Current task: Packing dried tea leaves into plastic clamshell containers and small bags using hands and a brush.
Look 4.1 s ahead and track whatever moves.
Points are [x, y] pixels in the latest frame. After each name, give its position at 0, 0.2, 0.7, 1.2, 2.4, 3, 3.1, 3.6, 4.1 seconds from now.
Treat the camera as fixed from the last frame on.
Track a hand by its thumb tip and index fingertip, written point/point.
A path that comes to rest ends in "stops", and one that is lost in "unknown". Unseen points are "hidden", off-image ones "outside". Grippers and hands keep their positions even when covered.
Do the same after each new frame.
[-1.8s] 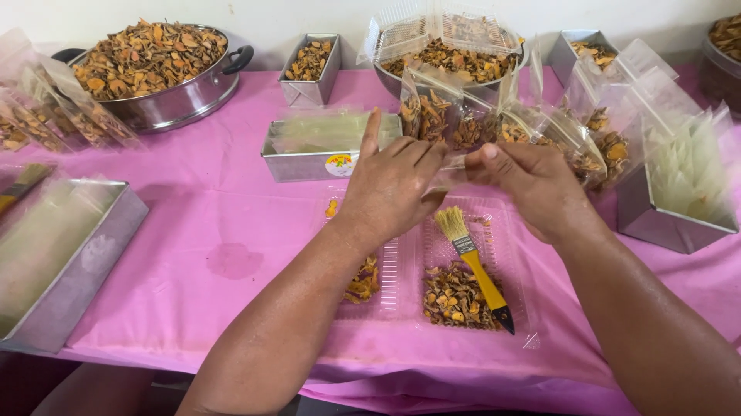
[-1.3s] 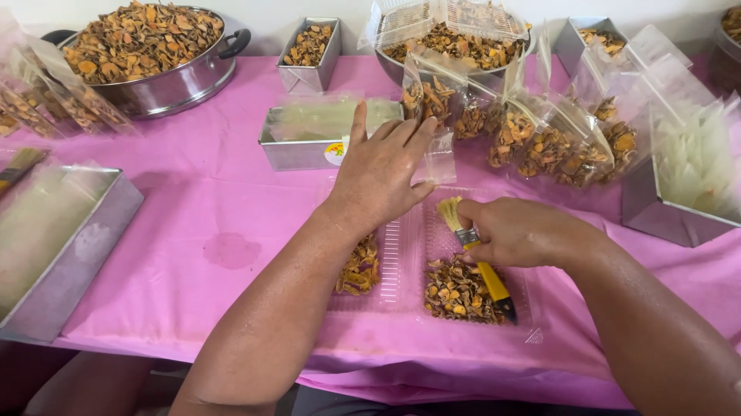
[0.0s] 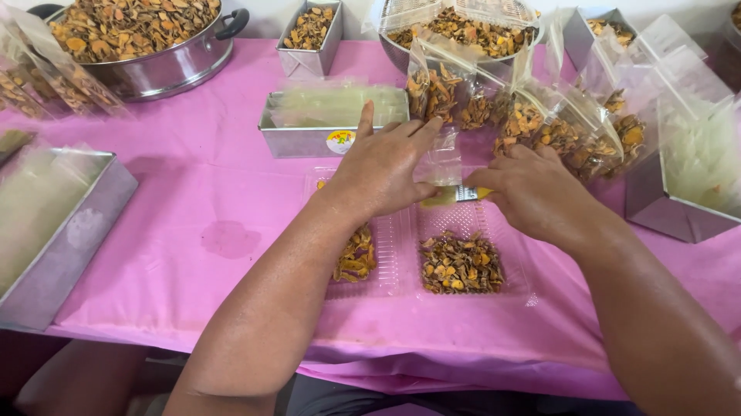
small clear zip bag: [439, 159] [438, 157] [428, 183] [427, 184] [446, 184] [451, 180] [457, 175] [437, 146] [442, 179]
yellow-handled brush: [475, 193] [459, 189] [473, 172] stops
bunch of dried tea pieces: [461, 265] [461, 265] [461, 265] [454, 266] [456, 184] [460, 263] stops
left hand: [429, 190]/[438, 130] [428, 190]/[437, 126] [415, 208]/[434, 156] [414, 214]/[427, 158] [451, 212]/[455, 151] [466, 214]/[477, 144] [469, 210]/[482, 140] [447, 178]/[458, 103] [437, 210]/[448, 138]
right hand: [486, 197]/[467, 189] [476, 192]/[470, 187] [463, 266]/[441, 253] [455, 262]/[427, 253] [473, 177]/[450, 168] [485, 168]/[478, 148] [499, 151]/[494, 132] [468, 207]/[459, 208] [471, 177]/[460, 168]

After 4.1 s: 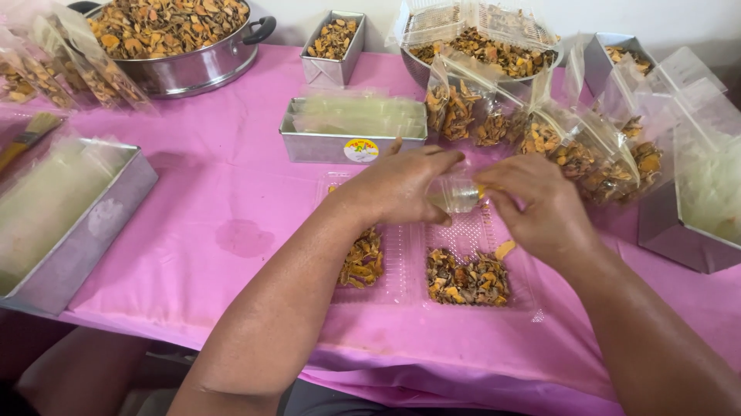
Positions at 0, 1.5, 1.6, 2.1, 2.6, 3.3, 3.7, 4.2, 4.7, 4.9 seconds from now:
small clear zip bag: [454, 193] [454, 191] [456, 192] [463, 196] [455, 175] [447, 170] [444, 175] [444, 190] [453, 207] [454, 206]
bunch of dried tea pieces: [468, 278] [507, 177] [493, 185] [483, 199] [455, 280] [455, 280] [445, 283] [492, 230] [487, 203] [476, 202]
left hand: [448, 224]/[462, 154] [459, 223]/[471, 157] [465, 224]/[474, 161] [466, 229]/[480, 165] [459, 208]/[484, 136] [450, 199]/[455, 142] [443, 203]/[451, 146] [437, 223]/[458, 159] [450, 241]/[469, 177] [452, 240]/[471, 177]
right hand: [483, 193]/[473, 184] [501, 190]/[496, 168] [487, 193]/[484, 167] [486, 187]/[492, 179] [514, 172]/[508, 165] [451, 300]/[425, 268] [453, 295]/[429, 269] [489, 241]/[467, 227] [470, 216]/[470, 192] [463, 210]/[467, 200]

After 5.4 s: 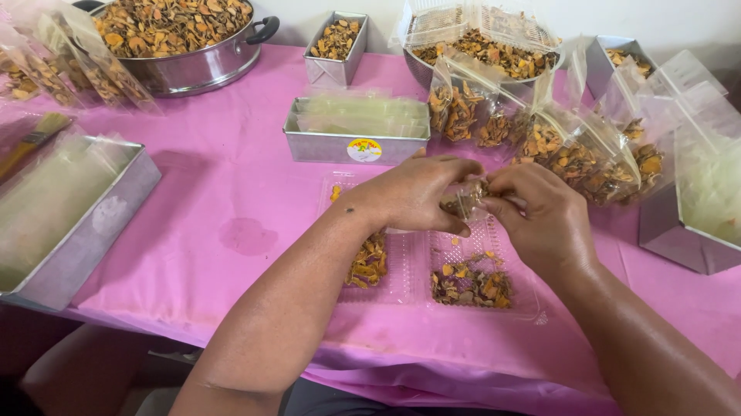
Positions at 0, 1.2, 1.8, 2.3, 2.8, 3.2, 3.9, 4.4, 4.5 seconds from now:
small clear zip bag: [464, 200] [474, 187] [479, 191] [473, 191] [469, 187] [458, 147] [469, 137] [469, 176] [464, 177]
bunch of dried tea pieces: [475, 193] [482, 280] stops
left hand: [468, 235]/[484, 170] [493, 218]/[508, 166] [503, 219]/[519, 182] [499, 204]/[510, 174] [482, 149]/[506, 158] [433, 112]/[497, 124] [464, 157]/[496, 131] [464, 215]/[479, 128] [458, 219]/[474, 139]
right hand: [476, 199]/[486, 188] [487, 217]/[467, 197] [474, 229]/[461, 193] [482, 212]/[469, 206] [511, 196]/[505, 145] [475, 207]/[468, 201] [489, 199]/[483, 168] [502, 285]/[464, 269] [499, 283]/[456, 264]

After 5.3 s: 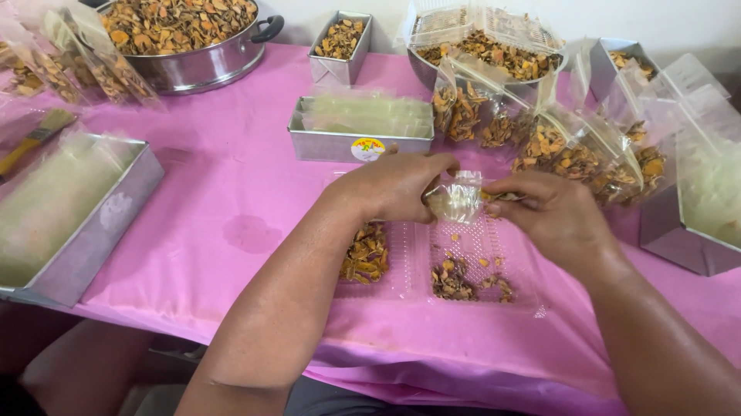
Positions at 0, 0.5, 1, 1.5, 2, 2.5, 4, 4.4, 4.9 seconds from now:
small clear zip bag: [454, 200] [464, 202] [471, 183] [444, 137] [460, 145] [456, 170] [465, 202] [465, 199] [438, 119]
bunch of dried tea pieces: [492, 201] [484, 196] [455, 278] [455, 278] [455, 278] [452, 270] [488, 195] [464, 276] [464, 276]
left hand: [431, 222]/[456, 171] [441, 234]/[461, 180] [472, 220]/[482, 170] [448, 158]/[465, 107] [466, 192]/[465, 119] [458, 209]/[461, 146] [447, 240]/[477, 180] [450, 236]/[471, 178] [442, 135]/[453, 83]
right hand: [491, 214]/[484, 197] [475, 204]/[487, 186] [524, 172]/[520, 167] [454, 284]/[438, 242] [447, 275]/[434, 254] [449, 287]/[440, 257] [491, 212]/[495, 194] [495, 211]/[490, 188] [471, 264]/[452, 231]

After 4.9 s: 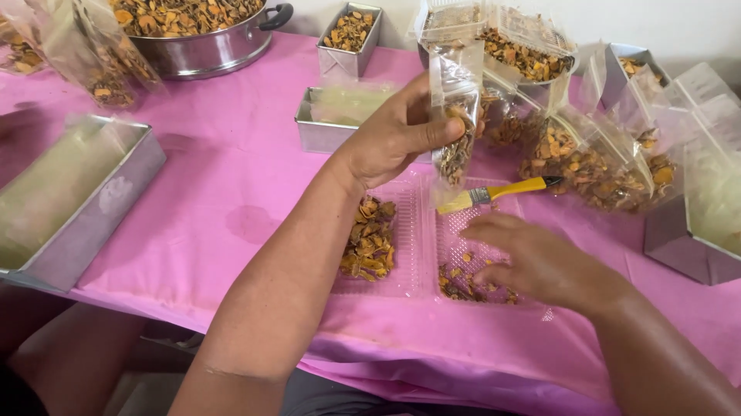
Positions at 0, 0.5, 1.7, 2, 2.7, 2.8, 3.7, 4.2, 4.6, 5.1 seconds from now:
small clear zip bag: [455, 118] [472, 132] [478, 152] [478, 155] [481, 160] [480, 159] [481, 162] stops
left hand: [460, 135]/[472, 81] [486, 170]/[468, 92] [491, 191]/[483, 115] [483, 197]/[483, 125] [484, 205]/[485, 130] [483, 203]/[484, 129] [482, 204]/[484, 130] stops
right hand: [477, 267]/[459, 233] [515, 214]/[509, 201] [504, 227]/[491, 208] [508, 230]/[505, 200] [504, 240]/[514, 254] [499, 251]/[506, 259] [503, 267]/[511, 276] [508, 285]/[514, 290] [514, 271]/[509, 270] [512, 262]/[514, 269]

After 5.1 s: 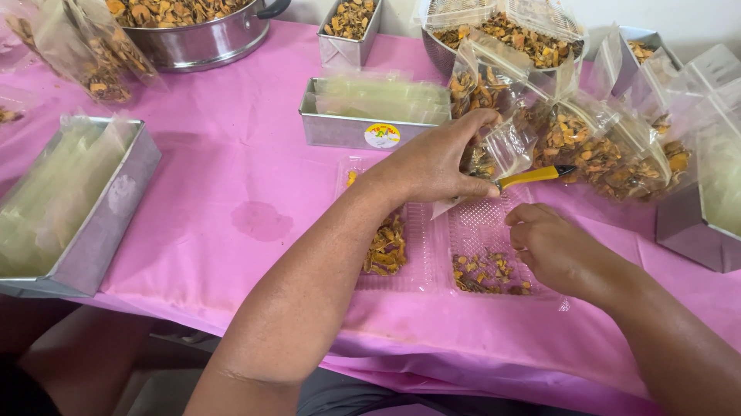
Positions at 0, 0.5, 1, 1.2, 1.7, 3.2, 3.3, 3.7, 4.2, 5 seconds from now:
small clear zip bag: [498, 154] [495, 160] [499, 170] [500, 157] [499, 163] [502, 163] [502, 164] [499, 170] stops
bunch of dried tea pieces: [489, 274] [489, 274] [489, 274] [489, 274] [489, 274] [489, 274] [489, 274] [490, 279] [592, 135] [542, 151]
left hand: [496, 201]/[499, 123] [492, 205]/[499, 125] [493, 214]/[511, 135] [494, 204]/[503, 128] [499, 207]/[505, 131] [496, 210]/[506, 131] [495, 210]/[506, 131] [494, 215]/[509, 131] [488, 213]/[510, 143] [491, 211]/[509, 141]
right hand: [522, 252]/[524, 259] [534, 240]/[537, 245] [554, 141]/[535, 130] [548, 217]/[540, 182] [481, 289]/[466, 264] [494, 270]/[465, 265] [500, 273]/[462, 267] [493, 279]/[477, 279] [565, 156]/[565, 133] [538, 150]/[528, 146]

